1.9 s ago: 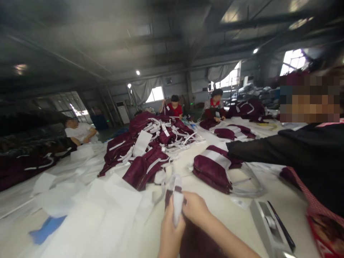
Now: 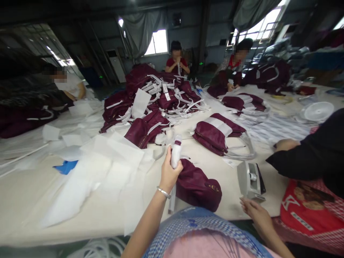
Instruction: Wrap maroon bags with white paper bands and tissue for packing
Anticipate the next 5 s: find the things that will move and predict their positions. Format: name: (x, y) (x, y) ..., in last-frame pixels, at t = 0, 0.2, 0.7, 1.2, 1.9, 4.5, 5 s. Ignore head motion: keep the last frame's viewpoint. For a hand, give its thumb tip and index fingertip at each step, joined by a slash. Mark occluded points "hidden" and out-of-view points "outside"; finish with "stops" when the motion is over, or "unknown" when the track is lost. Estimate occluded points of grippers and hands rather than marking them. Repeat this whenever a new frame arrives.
maroon handbag with white-wrapped strap: (196, 186) (197, 187) (197, 190) (199, 185) (193, 175) (192, 160) (192, 160)
left hand: (180, 160)/(170, 144) (182, 161)/(172, 145) (184, 168)/(174, 147) (184, 168)/(176, 147) (185, 167)/(181, 151) unknown
right hand: (242, 194)/(240, 194) (207, 172)/(204, 173) (179, 165)/(185, 170) (184, 165)/(186, 170) (189, 163)/(184, 167) unknown

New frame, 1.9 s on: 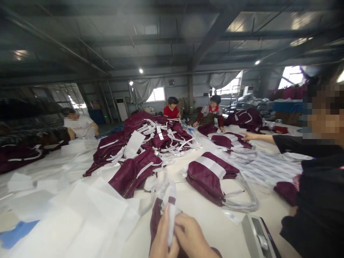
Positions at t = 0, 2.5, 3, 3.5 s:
maroon handbag with white-wrapped strap: (180, 247) (206, 226) stops

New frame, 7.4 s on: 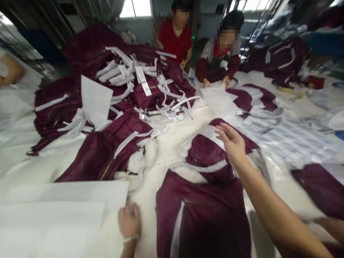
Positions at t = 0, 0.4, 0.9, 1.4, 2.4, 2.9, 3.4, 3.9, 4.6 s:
maroon handbag with white-wrapped strap: (203, 219) (203, 219) (195, 228) outside outside outside (165, 240) stops
long white paper band: (70, 195) (59, 202) (35, 219) stops
left hand: (135, 201)/(130, 195) (122, 217)/(126, 211) (153, 242)/(157, 222) unknown
right hand: (219, 136)/(219, 128) (238, 236)/(255, 220) outside/(237, 249) outside outside outside outside outside outside

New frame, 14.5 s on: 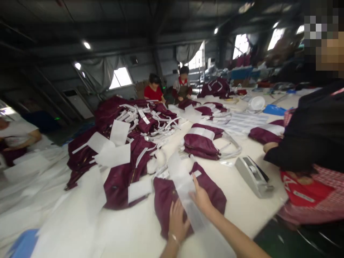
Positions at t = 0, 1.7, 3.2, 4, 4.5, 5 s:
maroon handbag with white-wrapped strap: (188, 201) (188, 201) hidden (194, 194) stops
long white paper band: (191, 201) (184, 188) hidden hidden (217, 255) outside
left hand: (188, 215)/(186, 201) (184, 205)/(182, 194) unknown
right hand: (192, 193)/(194, 176) (186, 195)/(182, 185) unknown

